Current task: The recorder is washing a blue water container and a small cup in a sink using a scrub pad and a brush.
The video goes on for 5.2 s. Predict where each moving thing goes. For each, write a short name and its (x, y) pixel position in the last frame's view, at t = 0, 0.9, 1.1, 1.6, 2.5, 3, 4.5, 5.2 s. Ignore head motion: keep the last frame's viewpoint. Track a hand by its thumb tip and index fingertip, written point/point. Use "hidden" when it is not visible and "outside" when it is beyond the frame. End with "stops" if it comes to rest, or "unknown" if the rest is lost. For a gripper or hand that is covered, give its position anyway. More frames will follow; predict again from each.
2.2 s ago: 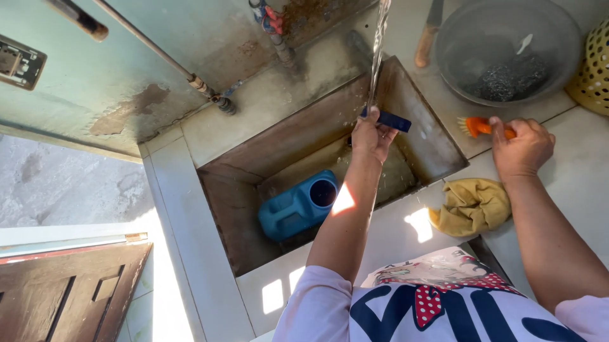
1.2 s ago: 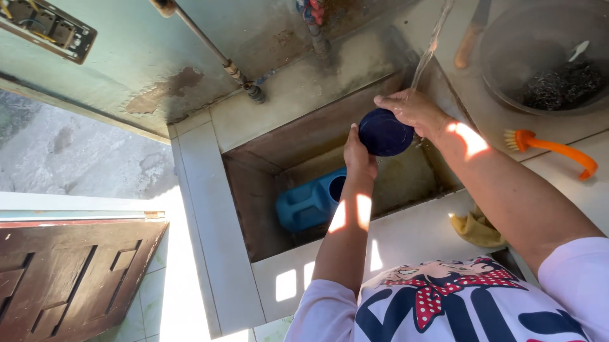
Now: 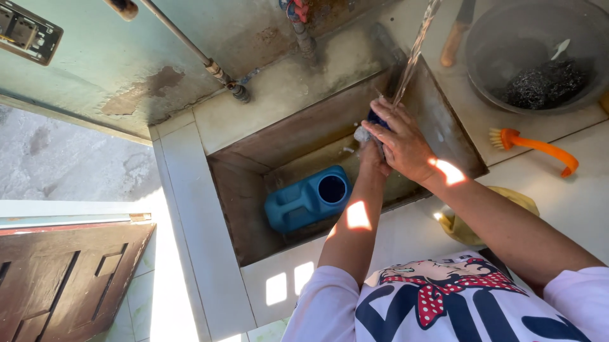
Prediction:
dark blue round cap-like cup: (379, 124) (376, 126) (382, 127) (364, 121) (374, 127) (376, 122) (380, 126) (371, 120)
left hand: (371, 124)/(383, 118) (357, 123)/(363, 120) (360, 123)/(370, 120) (403, 113)/(389, 88) (343, 120)/(380, 115) (346, 118)/(375, 110) (345, 121)/(370, 119) (361, 125)/(354, 114)
right hand: (379, 137)/(364, 123) (391, 124)/(389, 122) (376, 154)/(372, 129) (397, 102)/(381, 107) (377, 146)/(372, 142) (385, 135)/(383, 126) (394, 153)/(385, 148) (377, 150)/(379, 143)

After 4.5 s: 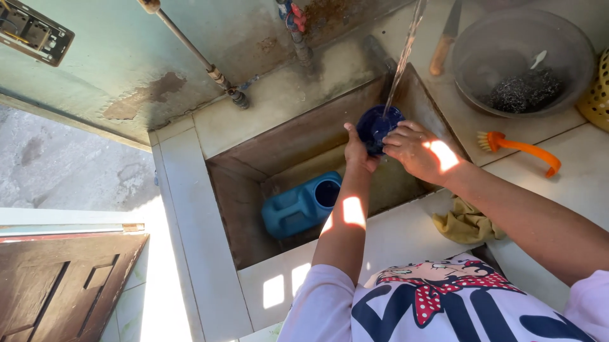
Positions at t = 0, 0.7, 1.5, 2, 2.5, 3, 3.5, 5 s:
dark blue round cap-like cup: (381, 129) (372, 123) (368, 142) (371, 140) (387, 129) (394, 120) (386, 118) (376, 94)
left hand: (345, 125)/(370, 123) (361, 128)/(354, 118) (341, 132)/(348, 131) (374, 141)/(353, 140) (360, 129)/(371, 117) (364, 126)/(372, 114) (373, 124)/(368, 113) (371, 102)/(363, 93)
right hand: (395, 155)/(386, 150) (379, 153)/(380, 146) (379, 122)/(376, 124) (377, 121)/(374, 123) (397, 141)/(393, 131) (394, 159)/(377, 132) (402, 148)/(389, 143) (381, 127)/(372, 110)

